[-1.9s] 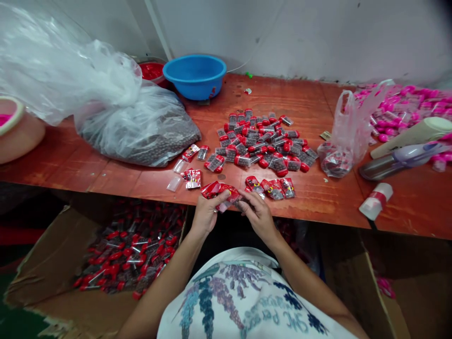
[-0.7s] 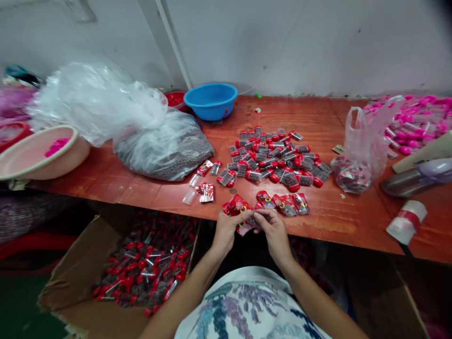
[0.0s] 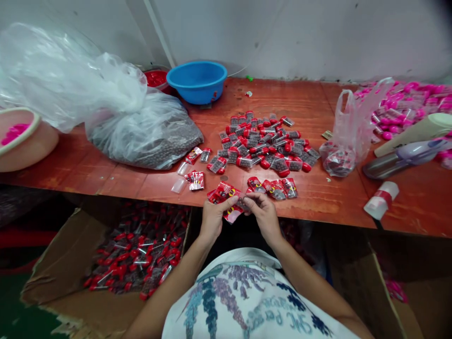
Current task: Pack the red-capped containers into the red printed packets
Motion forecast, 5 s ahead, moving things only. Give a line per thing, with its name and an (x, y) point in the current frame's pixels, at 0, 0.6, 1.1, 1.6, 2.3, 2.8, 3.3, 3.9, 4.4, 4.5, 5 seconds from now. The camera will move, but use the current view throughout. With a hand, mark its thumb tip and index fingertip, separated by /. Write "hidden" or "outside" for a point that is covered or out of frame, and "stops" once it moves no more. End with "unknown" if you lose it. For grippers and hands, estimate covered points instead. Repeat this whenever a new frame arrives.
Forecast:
stack of red printed packets: (218, 196) (218, 194) (222, 196) (228, 200) (209, 194) (201, 192) (205, 191) (210, 187) (212, 187) (212, 187) (216, 188)
red-capped container: (243, 202) (243, 199) (244, 199) (273, 186) hidden hidden hidden hidden hidden hidden hidden
red-capped container: hidden hidden hidden hidden hidden (242, 165) (229, 193) (235, 193) (237, 197) (238, 197) (241, 196)
left hand: (236, 196)/(234, 193) (238, 198)/(232, 192) (239, 201)/(236, 194) (240, 195)/(234, 187) (221, 192)/(218, 189) (209, 187)/(205, 187) (213, 184)/(210, 184) (224, 187)/(220, 185) (230, 191)/(223, 187) (231, 192)/(224, 188) (235, 194)/(230, 188)
right hand: (246, 201)/(246, 196) (245, 207)/(245, 194) (245, 206)/(244, 192) (270, 193)/(274, 184) (228, 193)/(227, 195) (245, 167)/(244, 160) (231, 201)/(228, 191) (235, 201)/(233, 189) (236, 202)/(235, 192) (237, 202)/(236, 195) (240, 202)/(241, 195)

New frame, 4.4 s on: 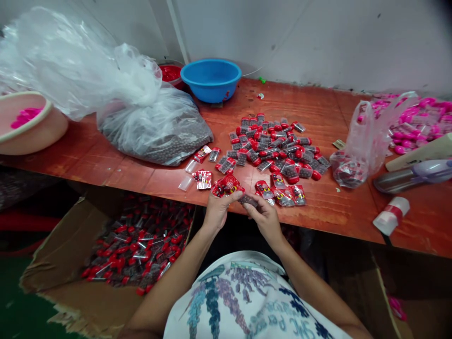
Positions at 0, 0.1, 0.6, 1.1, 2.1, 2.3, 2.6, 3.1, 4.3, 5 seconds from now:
stack of red printed packets: (224, 188) (224, 188) (228, 190) (227, 190) (224, 196) (224, 194) (210, 195) (204, 195) (221, 195) (224, 191)
red-capped container: (247, 200) (248, 200) (252, 199) (251, 200) (273, 185) hidden hidden hidden hidden hidden
red-capped container: (226, 165) (226, 165) (226, 165) (226, 165) (226, 165) (226, 165) (226, 165) (223, 166) (246, 196) (245, 201)
left hand: (243, 194)/(236, 189) (244, 195)/(237, 190) (247, 197)/(241, 191) (247, 197)/(240, 191) (234, 196)/(233, 192) (234, 195)/(233, 191) (219, 192)/(216, 187) (211, 189)/(208, 187) (229, 186)/(225, 186) (236, 190)/(230, 187)
right hand: (247, 205)/(245, 195) (247, 205)/(246, 198) (251, 206)/(251, 199) (250, 206)/(252, 196) (270, 189)/(274, 181) (242, 197)/(241, 187) (230, 192)/(220, 183) (222, 171)/(226, 164) (246, 203)/(247, 188) (245, 208)/(242, 195)

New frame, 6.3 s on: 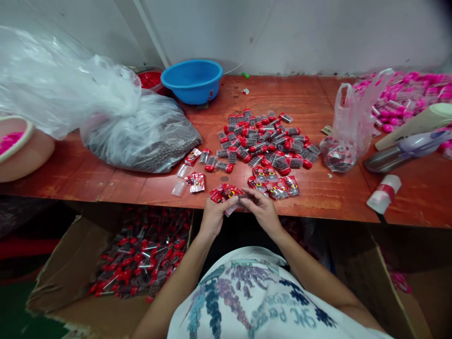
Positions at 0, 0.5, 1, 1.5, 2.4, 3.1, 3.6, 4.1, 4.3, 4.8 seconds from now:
stack of red printed packets: (221, 195) (220, 197) (230, 200) (245, 195) (318, 221) (288, 224) (262, 220) (246, 212) (239, 204) (223, 200)
bunch of filled red packets: (273, 184) (273, 184) (273, 184) (260, 184) (325, 220) hidden hidden hidden hidden hidden
left hand: (236, 198)/(233, 191) (234, 197)/(230, 193) (244, 200)/(241, 196) (256, 196)/(243, 176) (321, 239)/(320, 210) (304, 231)/(294, 212) (275, 221)/(267, 214) (257, 211)/(251, 204) (249, 201)/(246, 196) (227, 192)/(226, 191)
right hand: (243, 201)/(241, 190) (243, 206)/(241, 195) (248, 210)/(246, 196) (262, 193)/(261, 170) (322, 235)/(326, 218) (311, 247)/(305, 246) (268, 236)/(272, 232) (261, 211)/(258, 210) (254, 201)/(251, 193) (277, 178)/(284, 173)

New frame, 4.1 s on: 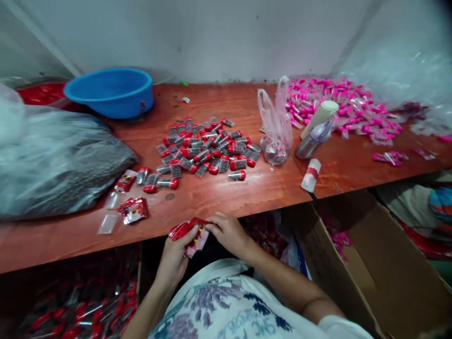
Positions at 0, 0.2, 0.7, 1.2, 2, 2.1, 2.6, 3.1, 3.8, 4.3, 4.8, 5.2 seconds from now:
stack of red printed packets: (189, 234) (179, 227) (163, 226) (162, 225) (159, 226) (157, 226) (156, 230) (147, 229) (140, 232) (143, 231) (139, 234) (139, 233)
red-capped container: (237, 175) (237, 175) (238, 179) (195, 214) (195, 215) (193, 216) (192, 215) (190, 215) (184, 220) (180, 226) (177, 226) (175, 227)
left hand: (200, 229)/(196, 222) (188, 221)/(187, 215) (167, 216)/(165, 215) (166, 214)/(164, 213) (163, 212)/(161, 212) (160, 212)/(159, 212) (156, 215)/(156, 216) (156, 222)/(159, 216) (159, 228)/(156, 226) (163, 230)/(159, 223) (159, 231)/(155, 224) (158, 229)/(152, 221)
right hand: (207, 226)/(204, 225) (198, 218)/(193, 210) (224, 185)/(231, 179) (188, 226)/(185, 208) (188, 226)/(185, 208) (187, 227)/(184, 209) (183, 226)/(182, 208) (177, 228)/(180, 211) (178, 232)/(171, 219) (177, 235)/(168, 221) stops

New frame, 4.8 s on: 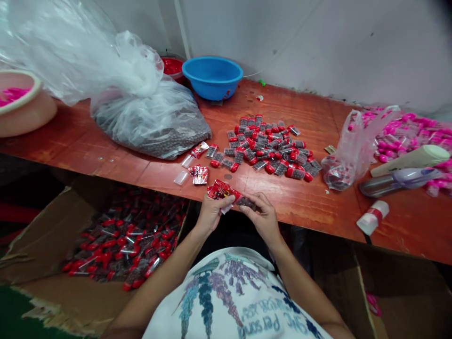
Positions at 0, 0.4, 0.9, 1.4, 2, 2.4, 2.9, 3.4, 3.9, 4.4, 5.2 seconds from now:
stack of red printed packets: (220, 193) (221, 192) (223, 191) (224, 193) (223, 193) (226, 194) (223, 195) (210, 193) (205, 193) (213, 196) (214, 194)
red-capped container: (244, 201) (247, 200) (247, 203) (249, 200) (243, 200) (244, 199) (275, 194) stops
red-capped container: (230, 165) (230, 165) (230, 165) (230, 165) (230, 165) (230, 165) (230, 165) (230, 165) (230, 179) (234, 198) (235, 196)
left hand: (236, 197)/(230, 191) (236, 196)/(229, 188) (236, 195)/(229, 191) (240, 198)/(235, 194) (241, 200)/(237, 196) (241, 197)/(238, 194) (235, 193)/(233, 189) (220, 189)/(216, 185) (208, 182)/(207, 182) (214, 183)/(217, 183) (220, 182)/(219, 183)
right hand: (243, 207)/(241, 193) (247, 208)/(244, 194) (247, 211)/(244, 196) (249, 206)/(248, 194) (243, 209)/(243, 191) (246, 206)/(245, 191) (274, 198)/(277, 190) (227, 187)/(222, 182) (235, 184)/(227, 177) (238, 203)/(227, 198) (238, 198)/(234, 194)

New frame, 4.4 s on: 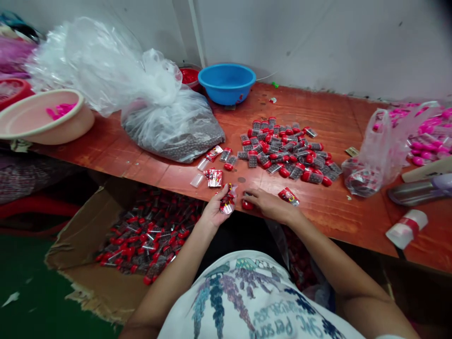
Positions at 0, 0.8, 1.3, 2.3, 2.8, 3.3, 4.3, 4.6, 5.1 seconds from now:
stack of red printed packets: (227, 199) (228, 196) (229, 196) (229, 190) (237, 198) (239, 198) (231, 193) (231, 196) (237, 194)
red-capped container: (248, 201) (249, 199) (251, 198) (251, 198) (254, 201) (275, 192) hidden hidden (282, 194)
red-capped container: hidden hidden hidden hidden hidden hidden (258, 173) (260, 184) (258, 195)
left hand: (229, 186)/(231, 186) (234, 185)/(233, 186) (235, 186)/(233, 186) (246, 196)/(238, 182) (252, 200)/(248, 196) (245, 194)/(241, 186) (239, 187)/(236, 186) (236, 186)/(233, 185) (244, 187)/(241, 186)
right hand: (252, 206)/(241, 200) (253, 201)/(248, 197) (254, 200)/(249, 196) (251, 207)/(250, 193) (252, 206)/(252, 195) (265, 200)/(266, 191) (256, 178)/(254, 174) (256, 185)/(254, 174) (254, 197)/(255, 188)

